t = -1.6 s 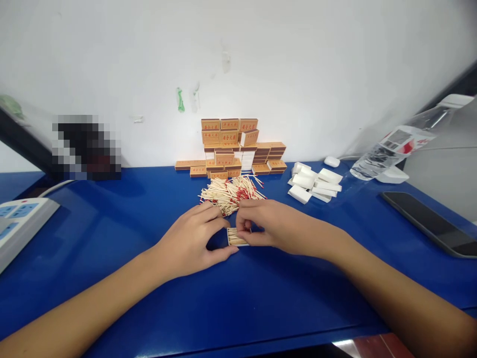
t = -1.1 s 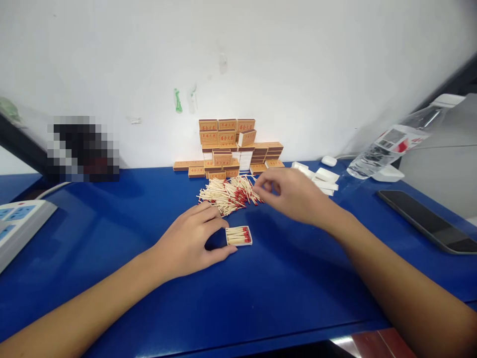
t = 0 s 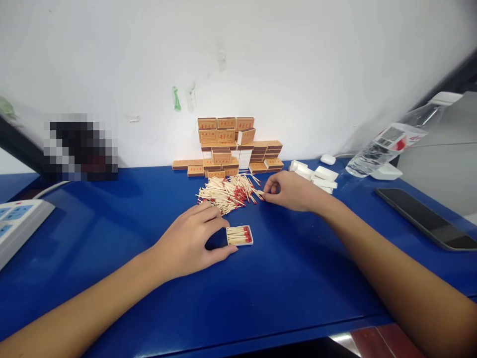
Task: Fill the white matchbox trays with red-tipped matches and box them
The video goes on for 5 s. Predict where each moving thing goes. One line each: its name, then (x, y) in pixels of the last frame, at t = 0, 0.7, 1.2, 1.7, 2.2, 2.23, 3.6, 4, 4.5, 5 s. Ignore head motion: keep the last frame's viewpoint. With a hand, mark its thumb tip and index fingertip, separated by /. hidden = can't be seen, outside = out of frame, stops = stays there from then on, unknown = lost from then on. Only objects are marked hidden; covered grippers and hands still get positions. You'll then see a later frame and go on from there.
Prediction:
small pinch of red-tipped matches: (259, 193) (249, 210) (237, 230) (241, 232) (238, 231) (238, 231) hidden hidden hidden hidden
left hand: (235, 245)/(232, 231) (235, 245)/(230, 232) (234, 242)/(228, 230) (229, 234)/(228, 238) (226, 231)/(224, 234) (225, 232)/(223, 235) (228, 236)/(229, 241) (237, 247)/(235, 237) (242, 255)/(230, 229) (231, 247)/(229, 232)
right hand: (266, 196)/(267, 198) (261, 215)/(263, 215) (246, 232)/(245, 227) (261, 229)/(256, 224) (253, 227)/(256, 231) (253, 227)/(256, 232) (251, 231)/(252, 236) (251, 230)/(249, 236) (249, 225)/(249, 228) (248, 226)/(247, 232)

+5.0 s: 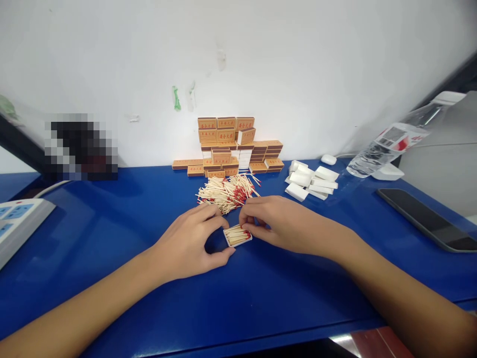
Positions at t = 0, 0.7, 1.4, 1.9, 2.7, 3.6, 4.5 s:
small pinch of red-tipped matches: hidden hidden hidden (258, 194) (257, 195) (237, 229) hidden
left hand: (230, 247)/(229, 232) (231, 245)/(231, 232) (230, 243)/(232, 231) (232, 246)/(233, 232) (232, 245)/(233, 232) (227, 233)/(225, 232) (211, 203)/(210, 206)
right hand: (248, 226)/(247, 232) (251, 231)/(254, 235) (248, 229)/(252, 233) (270, 189)/(269, 193) (263, 200)/(265, 201) (253, 229)/(255, 232) (255, 236)/(256, 241)

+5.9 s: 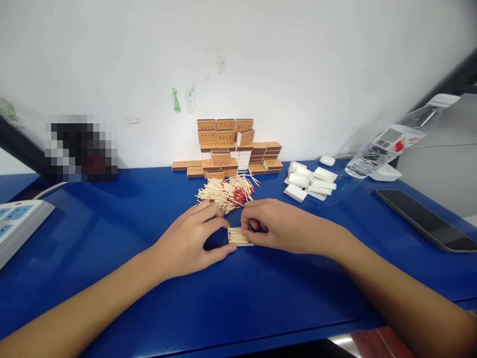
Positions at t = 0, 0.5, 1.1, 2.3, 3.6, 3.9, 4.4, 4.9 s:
white matchbox tray: (239, 237) (239, 237) (239, 237) (239, 237) (240, 234) (247, 211) (248, 197) (251, 198)
left hand: (234, 245)/(232, 233) (235, 246)/(230, 234) (235, 245)/(231, 233) (233, 242)/(232, 228) (222, 216)/(224, 195) (220, 211)/(217, 192) (217, 207)/(216, 186) (217, 208)/(217, 186)
right hand: (248, 233)/(254, 235) (245, 236)/(250, 237) (250, 236)/(256, 237) (288, 196)/(296, 195) (241, 245)/(242, 218) (252, 222)/(249, 210) (256, 205)/(249, 190) (260, 207)/(249, 190)

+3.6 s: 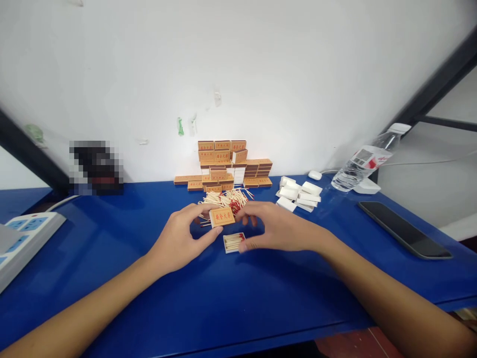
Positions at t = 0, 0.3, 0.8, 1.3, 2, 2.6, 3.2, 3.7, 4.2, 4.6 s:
white matchbox tray: (235, 243) (241, 222) (242, 210) (244, 211) (242, 206) (240, 204) (232, 200) hidden hidden hidden
orange matchbox sleeve: (221, 217) (221, 212) (218, 210) (219, 210) (220, 210) (218, 207) (218, 204) (221, 209) (181, 180) (178, 187)
left hand: (219, 226)/(221, 208) (218, 222)/(215, 205) (215, 218)/(214, 200) (215, 219)/(215, 199) (218, 220)/(216, 201) (217, 212)/(214, 197) (220, 213)/(212, 196) (222, 216)/(217, 197) (183, 184)/(177, 173) (178, 191)/(171, 182)
right hand: (236, 253)/(237, 228) (246, 232)/(244, 221) (249, 217)/(243, 204) (252, 219)/(243, 203) (245, 212)/(242, 197) (243, 211)/(242, 197) (233, 221)/(232, 187) (226, 245)/(228, 195) (233, 233)/(229, 196) (237, 232)/(228, 227)

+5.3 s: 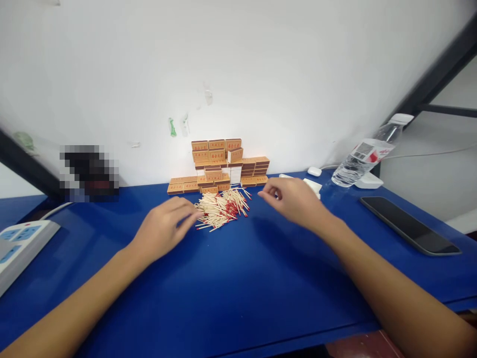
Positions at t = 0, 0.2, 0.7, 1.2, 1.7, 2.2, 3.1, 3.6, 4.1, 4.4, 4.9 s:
white matchbox tray: (284, 205) (284, 205) (284, 205) (284, 205) (284, 204) (257, 223) (235, 258) (229, 252) (229, 246) stops
bunch of red-tipped matches: hidden hidden hidden hidden hidden hidden hidden (227, 196) (230, 199) (226, 225) (226, 242)
left hand: (199, 216)/(198, 218) (210, 233)/(216, 226) (209, 233)/(210, 228) (205, 231)/(206, 230) (207, 233)/(206, 232) (211, 237)/(210, 237) (235, 275)/(242, 257) (233, 263)/(231, 243) (227, 256)/(224, 243) (227, 253)/(218, 242) (228, 254)/(221, 239)
right hand: (262, 193)/(266, 199) (281, 191)/(284, 196) (257, 193)/(254, 186) (252, 188)/(250, 184) (282, 211)/(294, 207) (259, 217)/(266, 222) (224, 207)/(229, 204) (233, 201)/(238, 200) (235, 206)/(251, 205) (228, 234)/(243, 236) (231, 242)/(235, 243)

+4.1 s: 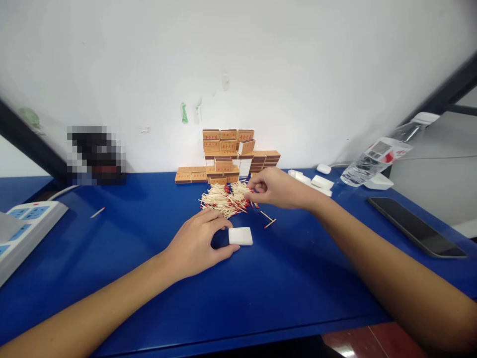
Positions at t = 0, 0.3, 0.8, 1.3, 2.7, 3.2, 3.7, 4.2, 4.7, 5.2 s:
bunch of red-tipped matches: (242, 189) (238, 215) (237, 231) (240, 230) (241, 228) (240, 233) stops
single red-tipped match: (98, 212) (98, 212) (98, 212) (98, 212) (98, 212) (98, 212) (86, 197) hidden hidden hidden
single red-tipped match: (270, 223) (270, 223) (270, 223) (270, 223) (270, 223) (270, 223) (270, 223) (273, 226) (260, 211) (257, 214)
left hand: (236, 245)/(233, 233) (237, 242)/(228, 231) (238, 243)/(231, 228) (228, 231)/(227, 233) (225, 225)/(223, 224) (79, 199)/(50, 199) (104, 187)/(79, 191) (241, 227)/(240, 231) (239, 240)/(232, 231) (229, 228)/(225, 232)
right hand: (246, 197)/(263, 197) (240, 224)/(255, 226) (242, 232)/(245, 233) (246, 228)/(252, 232) (238, 236)/(246, 225) (241, 246)/(242, 230) (269, 197)/(272, 194) (276, 230)/(277, 228) (265, 213)/(267, 216) (263, 217)/(266, 220)

